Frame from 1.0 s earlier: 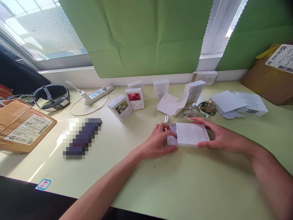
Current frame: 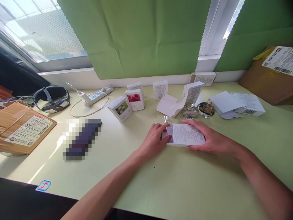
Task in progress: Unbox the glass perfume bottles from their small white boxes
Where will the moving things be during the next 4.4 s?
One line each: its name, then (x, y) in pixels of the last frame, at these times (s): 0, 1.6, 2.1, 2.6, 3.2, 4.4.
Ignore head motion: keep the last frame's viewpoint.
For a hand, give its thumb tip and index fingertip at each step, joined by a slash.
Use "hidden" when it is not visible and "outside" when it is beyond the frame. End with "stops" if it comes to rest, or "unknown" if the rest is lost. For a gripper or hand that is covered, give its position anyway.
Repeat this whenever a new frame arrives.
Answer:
white perfume box with printed text: (187, 134) hidden (211, 89) stops
white cardboard insert: hidden (179, 139) (177, 127) (164, 103) (222, 100) (222, 100)
round clear glass perfume bottle: hidden hidden (183, 142) (206, 159) (187, 139) (187, 136)
silver bottle cap: hidden hidden (169, 142) (190, 156) (176, 133) (154, 117)
left hand: (170, 137)/(171, 126) (163, 135)/(170, 126) (165, 126)/(164, 131) (151, 93)/(150, 100) (179, 136)/(180, 136) (175, 120)/(170, 126)

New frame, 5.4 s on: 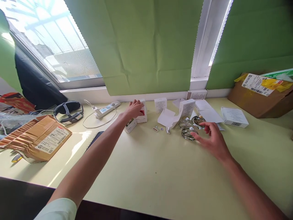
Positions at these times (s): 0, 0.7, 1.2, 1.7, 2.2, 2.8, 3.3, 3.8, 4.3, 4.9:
white box with red flower picture: (141, 113) (162, 136) (167, 143) (166, 142) (164, 143) (164, 142) (165, 143) (166, 144) (164, 144) (167, 142)
left hand: (143, 114)/(143, 109) (163, 128)/(160, 127) (166, 136)/(164, 135) (165, 136)/(163, 135) (164, 135)/(164, 135) (163, 135)/(163, 134) (163, 132)/(164, 131) (158, 134)/(161, 134) (156, 136)/(159, 134) (159, 138)/(159, 133)
right hand: (191, 133)/(198, 125) (176, 145)/(174, 131) (177, 149)/(175, 133) (176, 150)/(174, 136) (179, 151)/(174, 139) (177, 150)/(175, 133) (181, 147)/(176, 136) (180, 140)/(175, 136) (181, 142)/(175, 135) (177, 144)/(178, 133)

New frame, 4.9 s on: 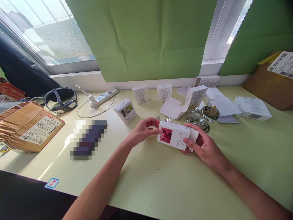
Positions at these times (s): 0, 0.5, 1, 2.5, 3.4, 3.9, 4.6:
white box with red flower picture: (174, 136) (174, 137) (175, 137) (184, 145) (181, 145) (180, 143) (179, 139)
left hand: (163, 131)/(162, 125) (163, 131)/(165, 127) (159, 122)/(160, 126) (168, 130)/(170, 130) (167, 132)/(166, 136) (166, 128)/(163, 134) (165, 127)/(161, 133)
right hand: (185, 138)/(184, 125) (185, 138)/(184, 126) (184, 137)/(184, 126) (192, 135)/(178, 147) (186, 143)/(181, 135) (185, 141)/(180, 132) (180, 150)/(183, 126)

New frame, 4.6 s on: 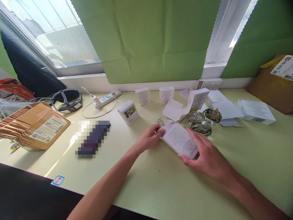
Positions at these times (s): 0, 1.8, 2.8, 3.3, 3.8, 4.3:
white box with red flower picture: (180, 141) (246, 84) stops
white cardboard insert: hidden (169, 130) (180, 102) stops
round pink glass perfume bottle: hidden (174, 143) (184, 151) (183, 142) (183, 146) (177, 143)
gold bottle cap: hidden (160, 142) (170, 141) (148, 114) (157, 109) (157, 109)
left hand: (167, 129)/(163, 135) (160, 123)/(162, 127) (176, 140)/(177, 131) (151, 114)/(152, 121) (172, 140)/(177, 139) (160, 138)/(163, 140)

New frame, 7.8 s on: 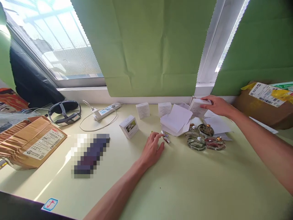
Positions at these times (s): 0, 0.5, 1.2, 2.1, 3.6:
white box with green picture: (198, 108) (186, 168) (184, 171) (184, 168) (180, 167)
left hand: (163, 143)/(165, 136) (174, 153)/(176, 148) (172, 159)/(178, 150) (171, 152)/(167, 147) (171, 159)/(171, 162)
right hand: (199, 103)/(200, 100) (176, 150)/(177, 134) (190, 173)/(175, 156) (191, 169)/(178, 150) (185, 178)/(175, 152)

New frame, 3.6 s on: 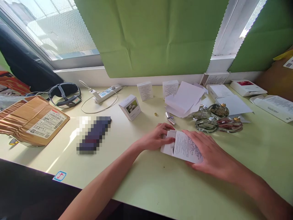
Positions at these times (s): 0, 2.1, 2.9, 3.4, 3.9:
white box with green picture: (187, 147) (256, 83) stops
white cardboard insert: hidden (172, 129) outside outside outside
round glass perfume bottle with label: hidden (181, 145) (200, 155) (208, 133) (207, 150)
silver bottle cap: hidden (166, 144) (184, 146) (200, 116) (159, 115)
left hand: (176, 140)/(175, 143) (166, 121)/(165, 125) (216, 108)/(207, 103) (195, 122)/(196, 125) (166, 113)/(161, 115)
right hand: (189, 159)/(180, 133) (197, 162)/(184, 138) (204, 156)/(183, 141) (201, 132)/(196, 129) (201, 148)/(192, 142)

